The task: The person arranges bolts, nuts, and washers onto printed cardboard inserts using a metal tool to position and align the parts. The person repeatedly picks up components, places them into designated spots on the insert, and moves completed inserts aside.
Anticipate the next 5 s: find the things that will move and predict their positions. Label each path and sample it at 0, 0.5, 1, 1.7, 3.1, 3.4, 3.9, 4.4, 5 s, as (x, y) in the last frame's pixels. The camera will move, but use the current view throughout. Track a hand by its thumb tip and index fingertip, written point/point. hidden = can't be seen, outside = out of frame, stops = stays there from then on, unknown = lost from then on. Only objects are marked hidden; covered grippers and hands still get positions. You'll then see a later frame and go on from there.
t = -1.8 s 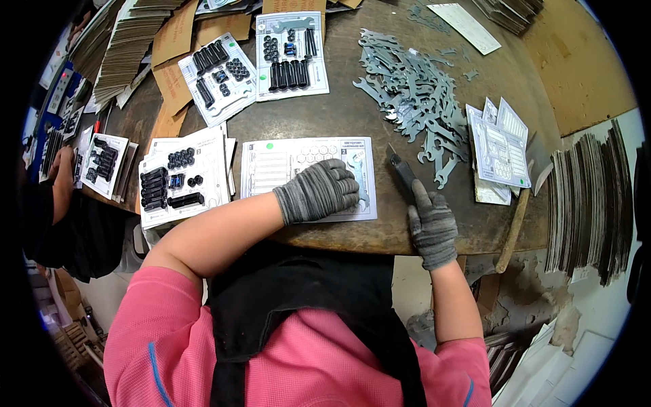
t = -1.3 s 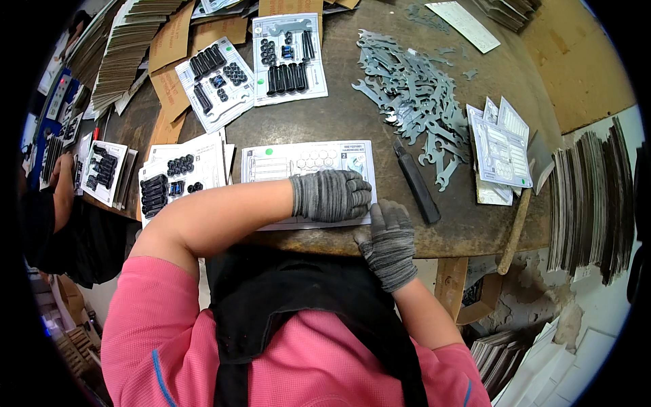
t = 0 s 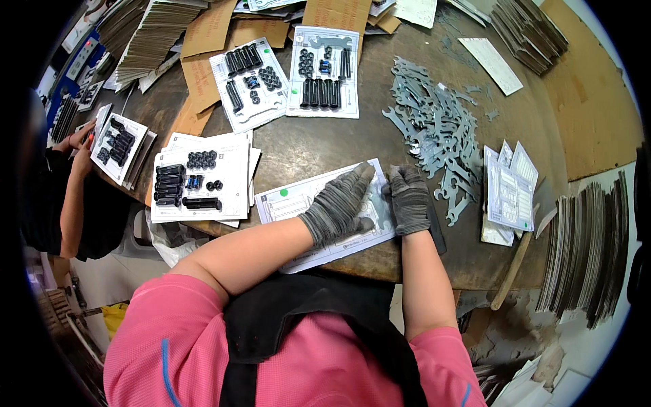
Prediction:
printed card with green sticker and clear film: (325, 214) (329, 200) (329, 200) (330, 200) (335, 201) (336, 201) (335, 204) (338, 215) (322, 214)
flat silver wrench: (378, 201) (378, 201) (378, 201) (378, 201) (378, 201) (378, 201) (391, 183) (402, 166) (281, 168)
left hand: (369, 222)/(367, 168) (368, 193)/(370, 171) (373, 204)/(371, 173) (359, 185)/(370, 171) (376, 188)/(367, 172) (376, 191)/(381, 172) (384, 200)/(397, 193) (394, 172)/(399, 168) (297, 183)/(306, 165)
right hand: (389, 171)/(387, 172) (408, 161)/(404, 167) (364, 200)/(392, 186) (380, 196)/(391, 185) (434, 158)/(423, 164) (429, 169)/(424, 173) (386, 235)/(391, 226) (367, 264)/(379, 236) (321, 202)/(335, 160)

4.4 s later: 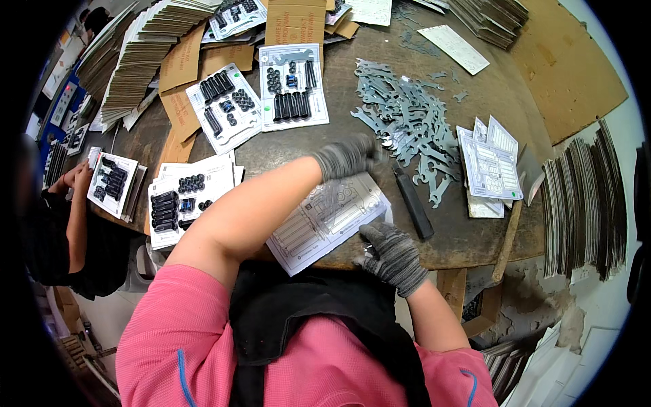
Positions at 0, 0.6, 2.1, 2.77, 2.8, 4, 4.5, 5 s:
printed card with green sticker and clear film: (323, 216) (306, 215) (306, 215) (306, 215) (306, 215) (398, 167) (522, 170) (522, 170)
flat silver wrench: (372, 158) (273, 172) (236, 200) (237, 204) (237, 204) (223, 203) stops
left hand: (370, 166)/(374, 162) (278, 188)/(284, 171) (225, 185)/(232, 181) (227, 184)/(232, 183) (226, 184)/(231, 183) (271, 237)/(267, 211) (264, 245)/(267, 228) (167, 244)/(150, 232)
right hand: (359, 258)/(366, 229) (298, 200)/(303, 159) (232, 220)/(243, 192) (236, 228)/(247, 215) (236, 228)/(247, 215) (455, 187)/(468, 168) (483, 189)/(495, 182) (252, 167)/(248, 151)

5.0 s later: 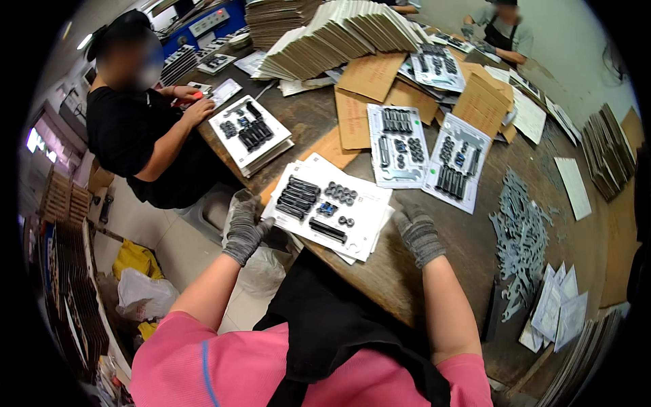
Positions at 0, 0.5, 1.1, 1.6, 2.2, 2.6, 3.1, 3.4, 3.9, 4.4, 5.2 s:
flat silver wrench: (366, 230) (366, 230) (351, 236) (318, 182) (266, 148) (260, 141) (247, 140) stops
white card with loose bolts and nuts: (325, 210) (327, 212) (322, 211) (289, 168) (253, 137) (250, 131) (243, 129) (246, 130) (244, 131) (243, 125) (243, 125)
left hand: (270, 221)/(259, 199) (268, 223)/(268, 205) (265, 218)/(265, 213) (234, 167)/(238, 158) (210, 133)/(212, 126) (210, 127)/(212, 119) (207, 126)/(209, 116) (209, 127)/(212, 116) (209, 126)/(210, 120) (200, 131)/(196, 120) (302, 177)/(302, 159)
right hand: (397, 213)/(399, 197) (388, 206)/(388, 202) (383, 204)/(384, 204) (354, 162)/(355, 161) (307, 134)/(309, 134) (300, 128)/(301, 129) (283, 126)/(284, 127) (285, 131)/(288, 130) (287, 133)/(287, 132) (390, 206)/(392, 199) (384, 244)/(391, 227)

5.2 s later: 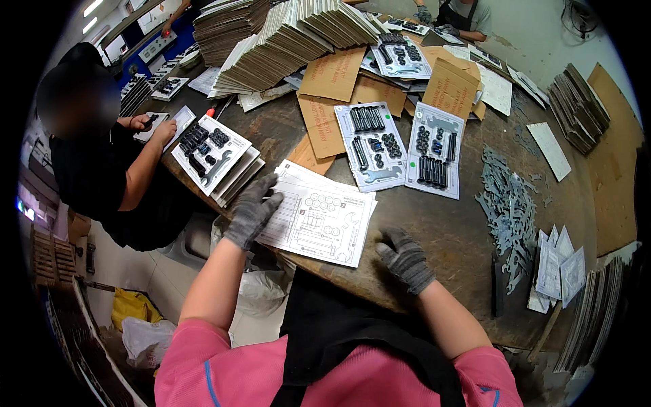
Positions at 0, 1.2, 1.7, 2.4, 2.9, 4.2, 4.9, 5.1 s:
black utility knife: (496, 287) (504, 274) (499, 284) (488, 234) (435, 325) (466, 323) (476, 300) (476, 298)
shrink-wrapped hardware card with green sticker: (373, 144) (431, 260) (442, 271) (442, 262) stops
bunch of black bolts: (367, 119) (416, 227) (422, 259) (438, 288) stops
left hand: (281, 197)/(277, 177) (416, 261)/(415, 250) (418, 250)/(422, 214) (399, 308)/(400, 295) (422, 279)/(433, 258) (417, 280)/(432, 264) (420, 285)/(435, 258) (420, 286)/(434, 258)
right hand: (379, 247)/(382, 229) (495, 287)/(508, 270) (490, 302)/(496, 286) (481, 246)/(488, 222) (440, 350)/(443, 330) (474, 341)/(472, 325) (485, 304)/(476, 291) (486, 303)/(478, 289)

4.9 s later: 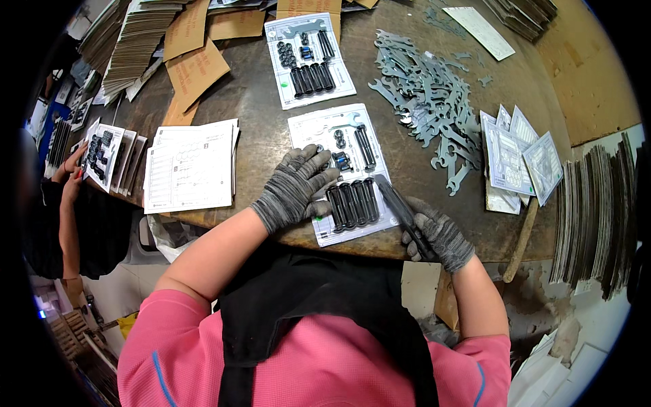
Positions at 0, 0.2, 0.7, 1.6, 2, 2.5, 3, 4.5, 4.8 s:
black utility knife: (400, 213) (400, 210) (408, 239) (431, 217) (371, 198) (374, 202) (388, 232) (441, 208) (447, 228)
shrink-wrapped hardware card with green sticker: (344, 173) (345, 173) (344, 173) (360, 201) (362, 201) (361, 202) (363, 202) (356, 186) (352, 179)
bunch of black bolts: (353, 203) (353, 203) (353, 203) (389, 178) stops
left hand: (326, 207)/(334, 171) (327, 208)/(334, 171) (326, 207)/(331, 170) (345, 204)/(349, 171) (336, 214)/(337, 177) (340, 213)/(339, 177) (334, 211)/(334, 176) (336, 252)/(354, 240) (305, 226)/(325, 211)
right hand: (417, 216)/(406, 201) (419, 214)/(408, 198) (423, 243)/(411, 229) (435, 244)/(440, 212) (379, 232)/(379, 203) (378, 233)/(380, 207) (393, 262)/(395, 230) (466, 221)/(448, 210) (458, 250)/(452, 219)

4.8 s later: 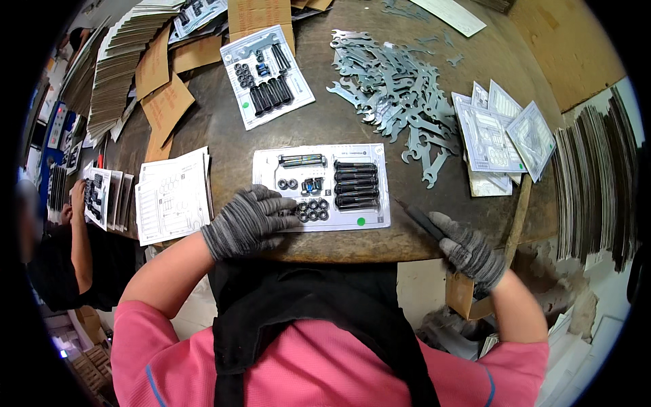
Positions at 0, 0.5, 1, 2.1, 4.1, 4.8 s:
black utility knife: (427, 224) (387, 241) (381, 254) (395, 237) (397, 211) (394, 190)
bunch of black bolts: (356, 185) (364, 189) (364, 189) (364, 189) (323, 157) (149, 207)
left hand: (281, 241)/(297, 223) (359, 209)/(371, 171) (360, 211)/(372, 168) (343, 212)/(366, 172) (316, 150)/(334, 141) (146, 209)/(146, 199)
right hand: (441, 246)/(432, 213) (399, 256)/(392, 239) (388, 272)/(386, 250) (408, 268)/(402, 240) (401, 228)/(404, 206) (400, 212)/(403, 186)

